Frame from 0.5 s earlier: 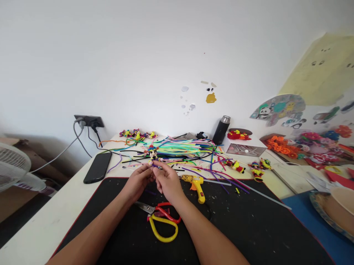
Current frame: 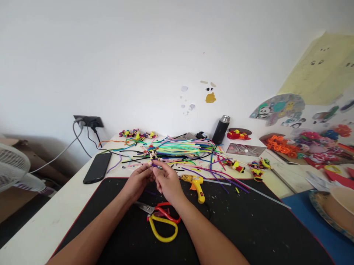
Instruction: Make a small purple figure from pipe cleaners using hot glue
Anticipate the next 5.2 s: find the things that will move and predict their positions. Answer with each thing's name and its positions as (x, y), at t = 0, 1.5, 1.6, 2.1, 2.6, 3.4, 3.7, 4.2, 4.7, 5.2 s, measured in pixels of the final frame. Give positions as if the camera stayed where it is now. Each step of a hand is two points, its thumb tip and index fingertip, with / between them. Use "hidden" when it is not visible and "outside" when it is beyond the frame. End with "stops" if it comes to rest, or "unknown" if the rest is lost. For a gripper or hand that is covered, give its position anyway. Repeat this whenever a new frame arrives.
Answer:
right hand: (153, 167)/(151, 161) (157, 163)/(154, 161) (157, 164)/(153, 164) (153, 167)/(150, 168) (158, 163)/(155, 165) (159, 162)/(157, 166) (153, 168)/(155, 169) (154, 171)/(155, 174) stops

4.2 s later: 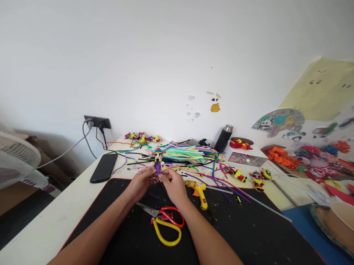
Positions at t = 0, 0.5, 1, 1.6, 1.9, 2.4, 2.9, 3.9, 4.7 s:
purple pipe-cleaner figure: (158, 163) (158, 163) (159, 164) (159, 163) (157, 161) (141, 163) (130, 179) (130, 183) (130, 182)
left hand: (157, 169)/(156, 172) (159, 169)/(157, 172) (159, 170)/(158, 174) (159, 170)/(158, 173) (157, 167)/(155, 172) (143, 171)/(140, 173) (133, 186)/(131, 185) (131, 191)/(129, 190) (132, 195)/(131, 192)
right hand: (160, 174)/(160, 177) (159, 176)/(160, 178) (160, 175)/(161, 178) (159, 176)/(160, 179) (160, 174)/(160, 178) (161, 173)/(159, 179) (157, 177)/(157, 181) (152, 185)/(152, 187) (150, 189)/(150, 191)

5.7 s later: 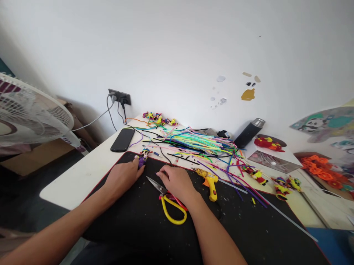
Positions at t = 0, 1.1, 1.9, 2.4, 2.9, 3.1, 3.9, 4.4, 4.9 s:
purple pipe-cleaner figure: (143, 158) (161, 145) (160, 144) (159, 145) (166, 152) (169, 153) stops
left hand: (142, 165)/(136, 161) (161, 154)/(158, 155) (160, 153)/(154, 154) (160, 153)/(157, 157) (167, 158)/(162, 160) (169, 161)/(164, 162) (170, 162)/(164, 163) stops
right hand: (158, 173)/(159, 174) (159, 172)/(158, 173) (158, 174)/(158, 174) (158, 171)/(158, 172) (170, 156)/(167, 158) stops

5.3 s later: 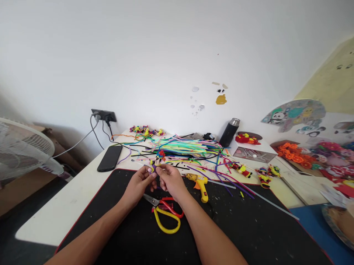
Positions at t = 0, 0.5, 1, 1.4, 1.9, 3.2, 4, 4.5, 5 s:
purple pipe-cleaner figure: (156, 163) (157, 165) (158, 164) (156, 167) (149, 163) (153, 164) (125, 173) (127, 169) hidden
left hand: (159, 173)/(154, 174) (154, 171)/(155, 175) (145, 162)/(151, 170) (149, 167)/(151, 169) (153, 172)/(150, 168) (155, 174)/(154, 172) (128, 175)/(120, 172) (121, 173)/(116, 174) unknown
right hand: (156, 166)/(156, 170) (157, 166)/(162, 175) (158, 165)/(164, 175) (155, 168)/(159, 174) (157, 167)/(157, 169) (157, 168)/(158, 171) (155, 168)/(155, 173) (152, 172)/(153, 176) (159, 174)/(158, 176)

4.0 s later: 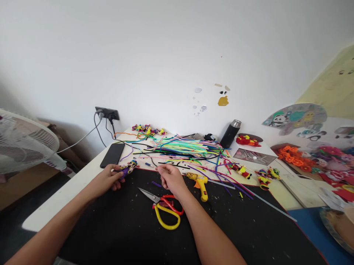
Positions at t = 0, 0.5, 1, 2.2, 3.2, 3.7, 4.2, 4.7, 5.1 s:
yellow hot glue gun: (201, 182) (201, 182) (201, 182) (200, 182) (209, 176) stops
black pipe cleaner: hidden hidden hidden hidden (180, 157) (181, 156) (184, 156) (183, 161) (181, 174)
right hand: (157, 166)/(157, 170) (154, 169)/(155, 174) (161, 172)/(160, 174) (200, 186)/(203, 184) (184, 151)/(183, 154) (185, 152)/(185, 155) (189, 152)/(188, 153) (187, 154)/(187, 157) (187, 155)/(187, 158)

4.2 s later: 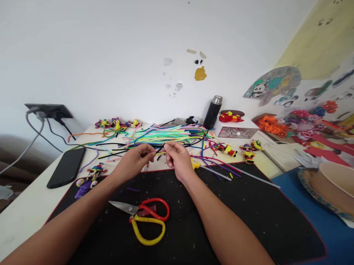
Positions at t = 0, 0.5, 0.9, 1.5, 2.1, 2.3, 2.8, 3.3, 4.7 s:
black pipe cleaner: (159, 150) (159, 156) (158, 174) (152, 182) (151, 184) (152, 186) (150, 189) (150, 187) (161, 149)
left hand: (158, 153)/(155, 156) (155, 158)/(155, 161) (73, 151)/(61, 151) (87, 158)/(70, 162) (87, 157)/(66, 156) (82, 156)/(63, 156) (55, 168)/(61, 171) (112, 155)/(119, 156) (160, 153)/(159, 157)
right hand: (164, 145)/(165, 146) (162, 147)/(164, 151) (161, 149)/(164, 152) (157, 152)/(159, 156) (155, 155)/(158, 159) (154, 155)/(158, 158) (152, 157)/(157, 161) (154, 155)/(157, 158) (161, 147)/(165, 150)

